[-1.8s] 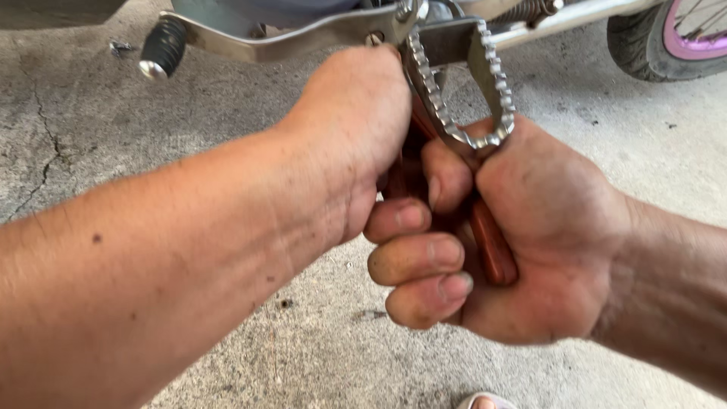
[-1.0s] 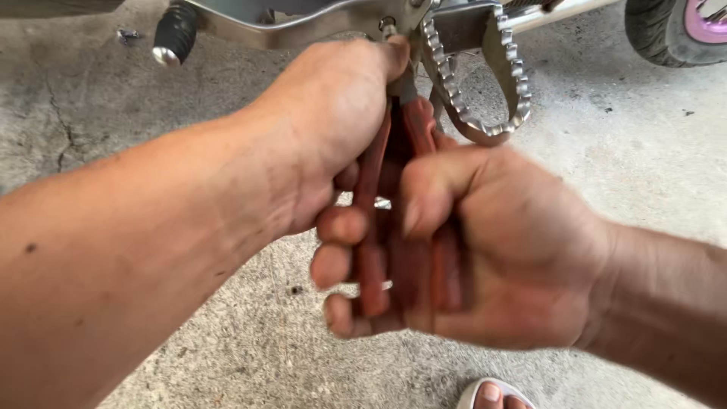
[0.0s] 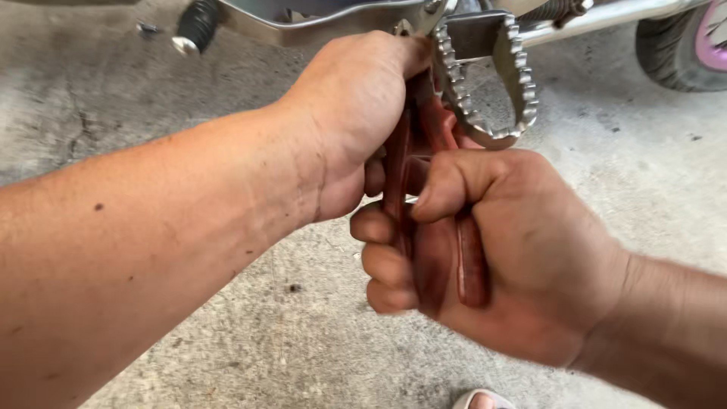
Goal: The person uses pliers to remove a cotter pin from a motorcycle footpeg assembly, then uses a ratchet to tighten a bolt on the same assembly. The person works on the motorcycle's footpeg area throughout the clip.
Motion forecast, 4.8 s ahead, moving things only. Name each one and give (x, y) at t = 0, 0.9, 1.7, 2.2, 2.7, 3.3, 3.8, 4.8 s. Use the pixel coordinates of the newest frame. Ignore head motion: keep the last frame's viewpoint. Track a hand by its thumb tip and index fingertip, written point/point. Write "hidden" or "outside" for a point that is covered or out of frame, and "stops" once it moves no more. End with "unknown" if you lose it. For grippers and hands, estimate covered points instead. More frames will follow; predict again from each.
orange-handled pliers: (426, 148) (432, 141) (439, 150) (442, 149) (406, 155) (427, 151) (429, 147) (477, 178)
left hand: (428, 35)/(452, 92) (409, 27)/(440, 91) (407, 51)/(443, 112) (406, 49)/(450, 94) (409, 52)/(432, 121) (407, 67)/(430, 110) (412, 60)/(439, 114) (460, 138)/(453, 165)
right hand: (412, 206)/(376, 202) (422, 212)/(397, 158) (408, 226)/(415, 238) (412, 239)/(423, 242) (432, 203)/(349, 210) (438, 186)/(365, 171) (409, 205)/(355, 188) (400, 206)/(357, 188)

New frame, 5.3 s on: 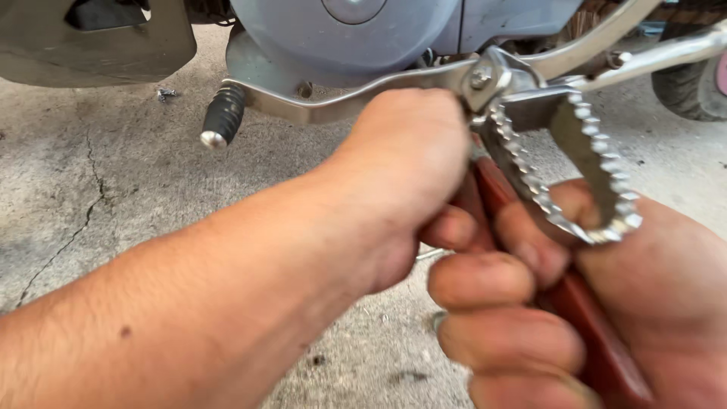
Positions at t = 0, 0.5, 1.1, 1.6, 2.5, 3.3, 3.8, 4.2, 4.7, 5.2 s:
orange-handled pliers: (491, 204) (452, 223) (422, 179) (411, 177) (408, 174) (404, 172) (399, 169) (423, 175) (448, 155) (412, 157)
left hand: (451, 111)/(495, 150) (471, 222)/(458, 252) (445, 185)/(432, 162) (423, 228)/(348, 162) (377, 259)/(329, 231) (358, 298)/(319, 278) (356, 308)/(319, 290) (353, 308)/(317, 288) (438, 141)/(443, 146) (424, 145)/(414, 157)
right hand: (496, 302)/(430, 264) (418, 334)/(414, 257) (372, 240)/(375, 222) (362, 225)/(381, 214) (343, 219)/(370, 202) (346, 212)/(370, 207) (352, 217)/(368, 222) (356, 214)/(372, 215) (379, 187)/(366, 183) (359, 203)/(356, 195)

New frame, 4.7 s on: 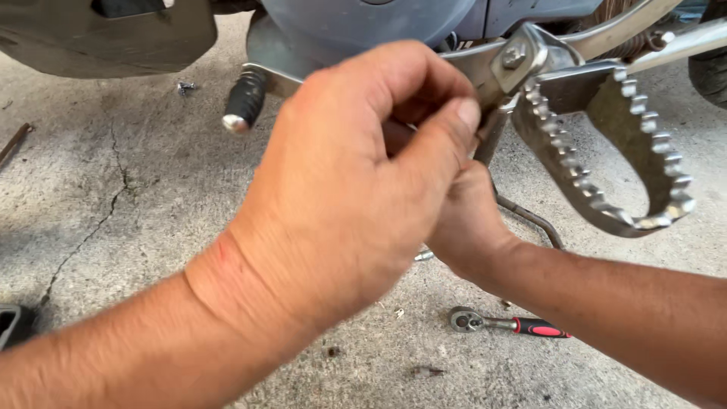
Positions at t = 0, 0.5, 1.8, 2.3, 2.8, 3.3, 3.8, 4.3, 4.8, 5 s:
orange-handled pliers: (471, 142) (434, 145) (450, 236) (429, 305) (438, 325) stops
small metal bolt: (505, 303) (505, 303) (505, 303) (505, 303) (525, 286) (523, 271) hidden hidden hidden hidden
left hand: (464, 121)/(469, 128) (449, 129)/(438, 142) (471, 86)/(448, 101) (439, 171)/(432, 206) (394, 307)/(390, 319) (429, 169)/(436, 178) (449, 84)/(452, 108) (445, 87)/(447, 113) (456, 103)/(450, 102) (460, 112)/(452, 111)
right hand: (401, 177)/(387, 174) (381, 193)/(378, 186) (402, 292)/(430, 292) (428, 365)/(436, 329) (497, 300)/(505, 299) (512, 283)/(514, 277) (567, 87)/(544, 87) (549, 94)/(541, 68) (561, 101)/(554, 79) (539, 124)/(538, 100)

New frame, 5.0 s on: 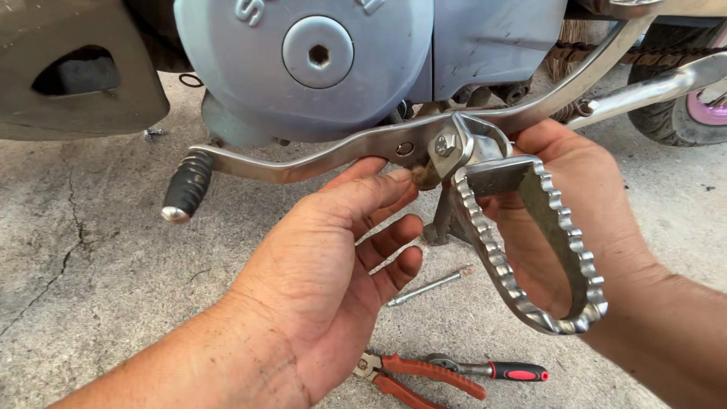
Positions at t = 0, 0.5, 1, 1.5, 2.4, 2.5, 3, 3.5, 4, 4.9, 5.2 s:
orange-handled pliers: (398, 375) (398, 375) (398, 375) (398, 375) (398, 375) (398, 375) (398, 375) (398, 375) (404, 379) (317, 374) (348, 354)
ratchet with red and black handle: (488, 369) (488, 369) (488, 369) (488, 369) (488, 369) (488, 369) (488, 369) (488, 369) (488, 369) (486, 370) (479, 300)
left hand: (399, 177)/(396, 168) (396, 185)/(378, 170) (401, 184)/(380, 173) (402, 183)/(380, 170) (410, 196)/(373, 176) (411, 199)/(371, 176) (411, 202)/(371, 176) (377, 240)/(359, 210) (371, 401)/(381, 357) (267, 370)/(282, 344) outside/(383, 380)
right hand: (481, 175)/(479, 152) (478, 166)/(477, 152) (473, 161)/(472, 146) (494, 149)/(482, 160) (473, 168)/(459, 198) (483, 150)/(464, 174) (464, 162)/(452, 166) (460, 164)/(453, 164) (482, 169)/(480, 189) (479, 391)/(464, 350) (473, 314)/(468, 305)

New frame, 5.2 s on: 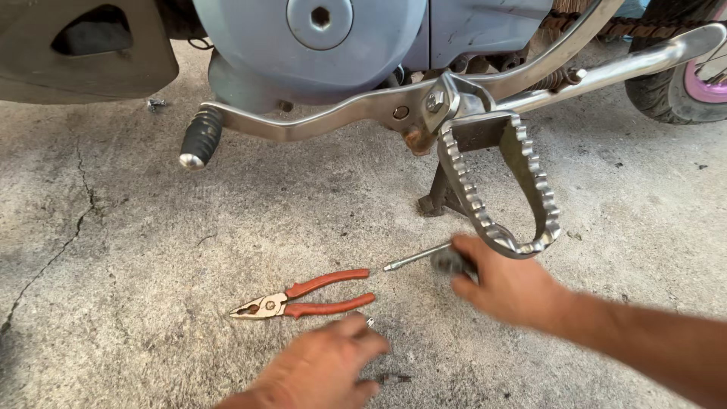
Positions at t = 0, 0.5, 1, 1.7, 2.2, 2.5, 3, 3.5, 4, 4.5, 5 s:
ratchet with red and black handle: (468, 266) (476, 277) (483, 345) (482, 309) (452, 339) (513, 334) (503, 255) (489, 244) (602, 318) outside outside
steel socket extension bar: (420, 256) (434, 279) (375, 346) (364, 314) (407, 385) (391, 312) (360, 248) (366, 254) (490, 254) (620, 89) (631, 80)
small hex bit socket: (394, 378) (375, 324) (329, 294) (320, 274) hidden hidden hidden hidden (401, 242) (503, 94) (536, 87)
left hand: (365, 379)/(376, 341) (380, 338)/(387, 326) (308, 279)/(355, 278) (295, 238)/(340, 264) (354, 358)/(349, 370) (330, 337)/(337, 345) (296, 290)/(293, 314) (311, 306)/(306, 331) (435, 259)/(420, 271) (413, 183)/(406, 191) (384, 153)/(381, 169)
right hand: (464, 284)/(459, 277) (444, 293)/(458, 301) (445, 344)/(442, 345) (435, 302)/(422, 306) (411, 347)/(399, 367) (468, 253)/(469, 306) (512, 200)/(526, 264) (509, 211)/(525, 268) (579, 213)/(562, 264) (725, 60)/(701, 88) outside/(701, 87)

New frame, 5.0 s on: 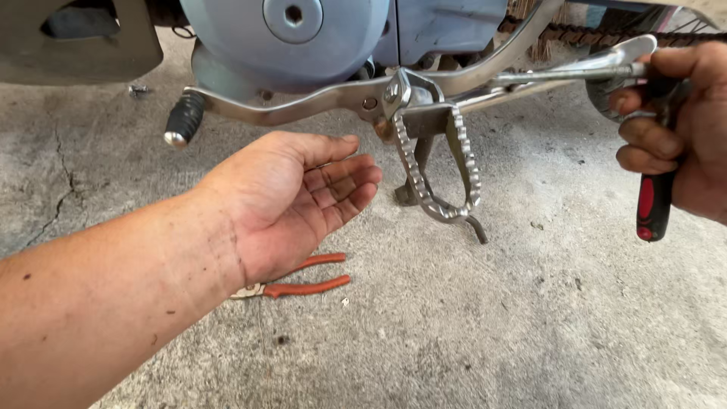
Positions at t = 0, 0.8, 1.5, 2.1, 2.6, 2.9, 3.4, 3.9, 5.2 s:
ratchet with red and black handle: (658, 159) (618, 139) (684, 105) (641, 120) (671, 101) (682, 53) (641, 6) (677, 55) (647, 5)
steel socket extension bar: (574, 74) (546, 69) (539, 79) (545, 64) (550, 62) (546, 71) (547, 83) (547, 78) (556, 75)
left hand: (350, 132)/(348, 148) (364, 129)/(366, 131) (362, 189)/(357, 183) (344, 137)/(340, 142) (380, 127)/(388, 66) (402, 123)/(398, 97) (416, 127)/(405, 99) (418, 125)/(398, 99) (416, 126)/(402, 86)
right hand: (667, 60)/(641, 84) (623, 42)/(605, 66) (638, 38)/(602, 76) (661, 75)/(625, 27) (679, 80)/(623, 24) (655, 87)/(620, 38) (642, 17)/(621, 61) (634, 61)/(625, 42) (651, 14)/(635, 20)

